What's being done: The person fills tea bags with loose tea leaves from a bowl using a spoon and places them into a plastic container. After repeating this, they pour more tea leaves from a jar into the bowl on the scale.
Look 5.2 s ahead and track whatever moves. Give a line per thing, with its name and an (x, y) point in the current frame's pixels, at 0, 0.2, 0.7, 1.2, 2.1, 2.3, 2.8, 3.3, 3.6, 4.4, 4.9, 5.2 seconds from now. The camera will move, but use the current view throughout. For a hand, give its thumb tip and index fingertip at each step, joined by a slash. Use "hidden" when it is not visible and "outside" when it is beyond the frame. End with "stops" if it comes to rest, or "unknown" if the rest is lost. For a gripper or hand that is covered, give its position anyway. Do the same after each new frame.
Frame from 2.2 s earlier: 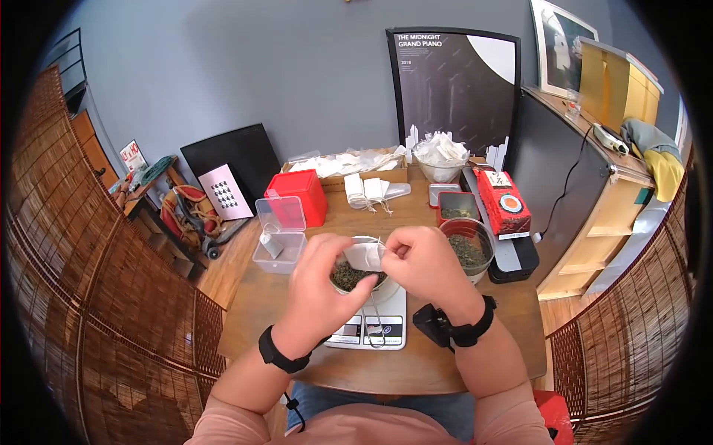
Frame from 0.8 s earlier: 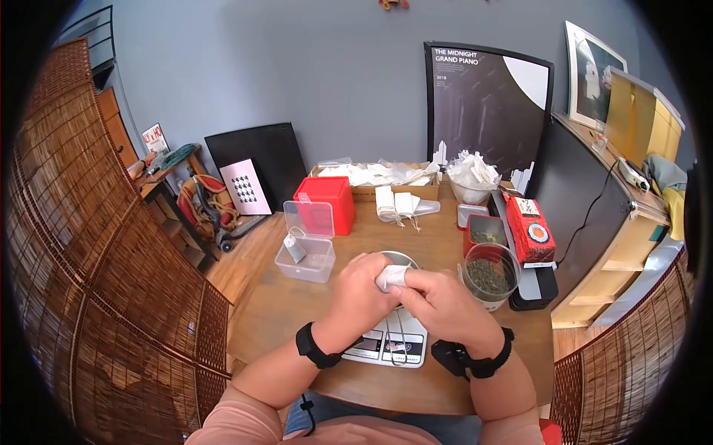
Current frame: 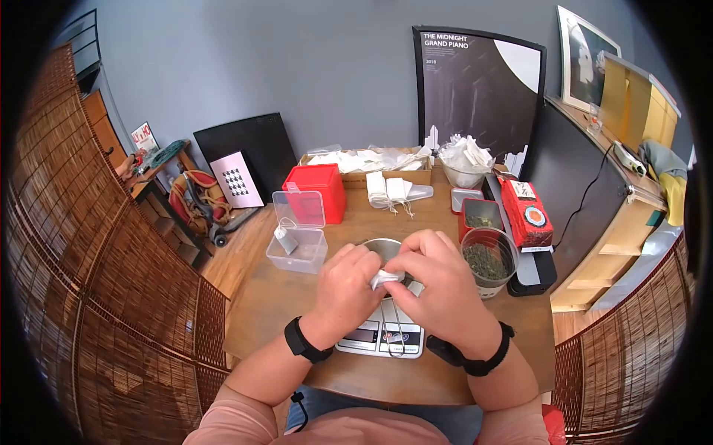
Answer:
white drawstring tea bag: (384, 279) (383, 280) (384, 286) (373, 282) (372, 279) (367, 282) (352, 280) (320, 249) (316, 250) (321, 256) stops
metal spoon: hidden hidden hidden hidden hidden hidden (390, 270) (390, 270) (390, 270) (387, 251) (382, 266) (400, 246)
left hand: (383, 278)/(375, 272) (386, 281)/(379, 274) (401, 291)/(390, 284) (398, 295)/(392, 274) (396, 286)/(386, 270) (392, 288)/(381, 277) (370, 275)/(358, 269) (339, 250)/(327, 247) (332, 251)/(322, 250) (336, 258)/(326, 253) stops
right hand: (394, 284)/(396, 268) (399, 281)/(401, 273) (404, 262)/(406, 252) (390, 293)/(388, 282) (384, 295)/(380, 286) (381, 300)/(377, 288) (391, 283)/(390, 266) (407, 271)/(406, 252) (432, 289)/(432, 267) (411, 258)/(402, 248) (403, 274)/(395, 267) (426, 255)/(417, 247)

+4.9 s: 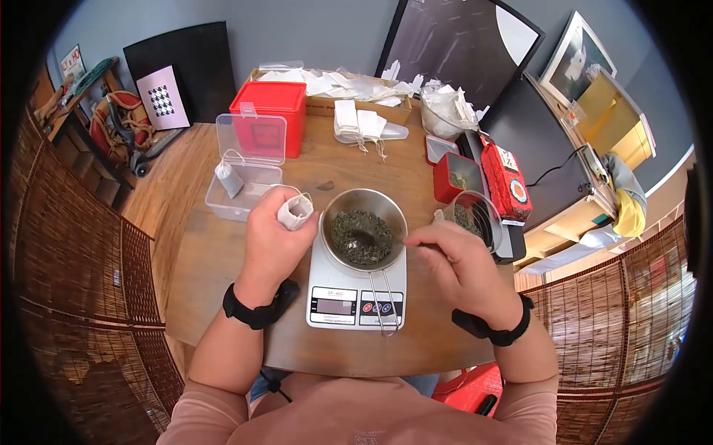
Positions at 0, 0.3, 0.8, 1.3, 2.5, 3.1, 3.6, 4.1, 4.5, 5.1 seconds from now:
white drawstring tea bag: (294, 212) (296, 213) (300, 215) (304, 211) (356, 202) (357, 203) (359, 203) (363, 204) stops
metal spoon: (396, 241) (419, 217) (414, 230) (421, 232) (462, 196) (455, 195) (458, 179) (460, 176) (452, 175) (468, 196)
left hand: (315, 216)/(300, 210) (316, 218)/(302, 210) (319, 219)/(308, 211) (326, 217)/(314, 206) (367, 206)/(355, 196) (365, 205)/(350, 202) (372, 204)/(359, 203) (379, 208)/(367, 204) (379, 209)/(368, 205) (380, 215)/(370, 208)
right hand: (422, 254)/(413, 244) (449, 232)/(441, 221) (435, 235)/(424, 228) (449, 228)/(436, 224) (509, 189)/(490, 188) (492, 181)/(471, 179) (481, 154)/(463, 165) (483, 151)/(467, 164) (471, 151)/(458, 162) (484, 193)/(474, 190)

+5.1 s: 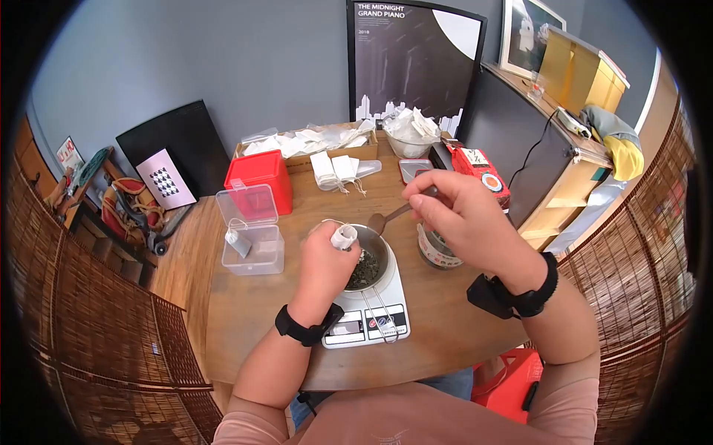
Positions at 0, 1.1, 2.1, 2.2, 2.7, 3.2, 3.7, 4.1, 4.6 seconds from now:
white drawstring tea bag: (343, 237) (336, 237) (334, 245) (331, 245) (298, 249) (304, 249) (301, 249) (306, 250) (307, 250)
metal spoon: (400, 209) (357, 247) hidden hidden (383, 263) (372, 243) (376, 257) (385, 244) (386, 250)
left hand: (356, 243)/(346, 240) (348, 244)/(337, 236) (363, 254)/(354, 239) (358, 253)/(348, 244) (325, 259)/(311, 256) (328, 264)/(316, 259) (329, 262)/(315, 255) stops
right hand: (413, 202)/(408, 202) (373, 254)/(369, 237) (351, 242)/(344, 237) (355, 251)/(346, 241) (416, 278)/(420, 256) (381, 241)/(376, 238) (386, 260)/(375, 253) (398, 240)/(389, 241) (409, 238)/(398, 241)

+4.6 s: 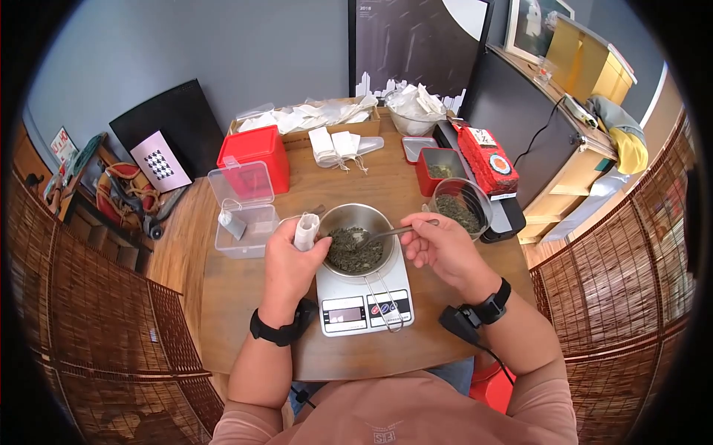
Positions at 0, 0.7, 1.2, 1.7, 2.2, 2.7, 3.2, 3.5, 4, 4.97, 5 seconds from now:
white drawstring tea bag: (305, 233) (328, 233) (330, 228) (333, 225) (337, 223) (328, 223) (303, 221) (309, 223) (313, 225) (335, 226) (335, 225)
metal spoon: (391, 233) (413, 203) (405, 199) (395, 186) (375, 185) (397, 176) (382, 221) (389, 229) (396, 224) (403, 192) (403, 192)
left hand: (328, 241)/(315, 234) (342, 238)/(331, 225) (342, 227)/(329, 219) (345, 226)/(334, 220) (345, 225)/(335, 219) (340, 220)/(326, 218) (326, 224)/(314, 217) (331, 223)/(320, 223) (332, 225)/(320, 222) (344, 226)/(338, 220) (345, 226)/(338, 220)
right hand: (416, 220)/(404, 223) (462, 186)/(442, 189) (446, 177)/(428, 185) (420, 157)/(406, 172) (376, 162)/(376, 173) (412, 165)/(401, 170) (395, 221)/(385, 219) (403, 222)/(389, 224) (428, 207)/(413, 214) (445, 164)/(426, 175) (443, 163)/(424, 175)

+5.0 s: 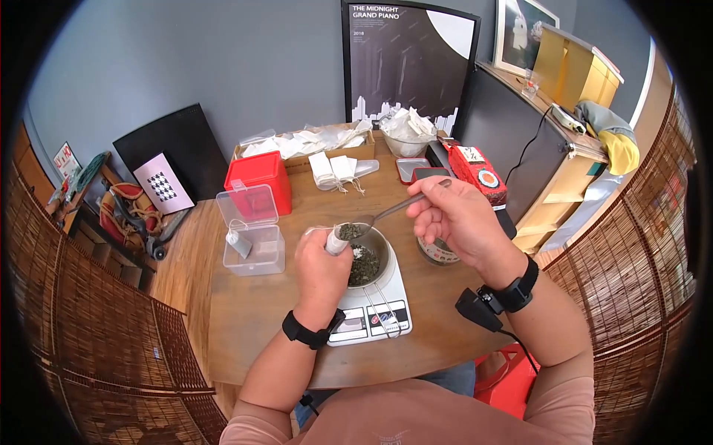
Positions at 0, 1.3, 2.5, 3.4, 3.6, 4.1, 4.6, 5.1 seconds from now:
white drawstring tea bag: (335, 241) (312, 238) (321, 241) (337, 242) (337, 242) (335, 242) (328, 236) (329, 239)
metal spoon: (393, 208) (378, 233) (400, 225) (389, 209) (385, 209) (357, 208) (380, 223) (382, 244)
right hand: (428, 181)/(412, 192) (390, 232)/(382, 231) (429, 207)/(418, 213) (422, 181)/(412, 192) (410, 179)/(402, 192) (358, 189)/(366, 197) (397, 211)/(392, 211) (395, 244)/(394, 236)

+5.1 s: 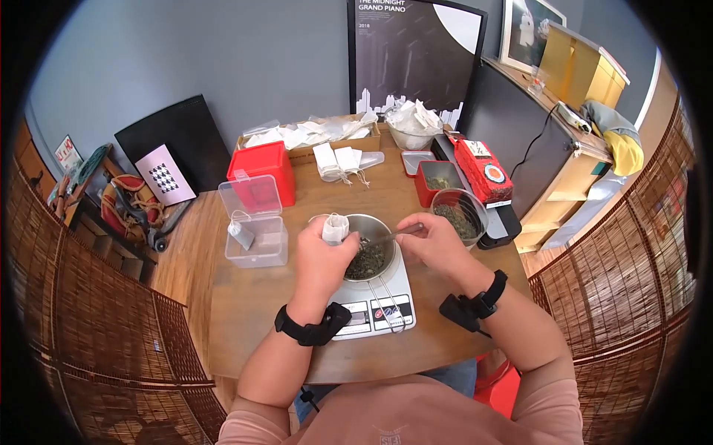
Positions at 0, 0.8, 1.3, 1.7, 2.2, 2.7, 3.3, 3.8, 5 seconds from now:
white drawstring tea bag: (334, 230) (332, 239) (311, 239) (309, 245) (329, 251) (313, 237) (305, 241) (305, 251) (320, 257)
left hand: (356, 234)/(345, 233) (353, 243)/(345, 233) (334, 244)/(323, 236) (333, 247)/(323, 241) (354, 248)/(344, 242) (342, 241)/(332, 230) (335, 242)/(324, 232) (333, 252)/(318, 243) (340, 256)/(328, 247)
right hand: (401, 237)/(399, 229) (353, 251)/(342, 232) (325, 250)/(319, 234) (316, 247)/(314, 238) (340, 244)/(338, 238) (325, 235)/(322, 226) (315, 242)/(307, 231) (323, 264)/(310, 252) (323, 262)/(316, 241)

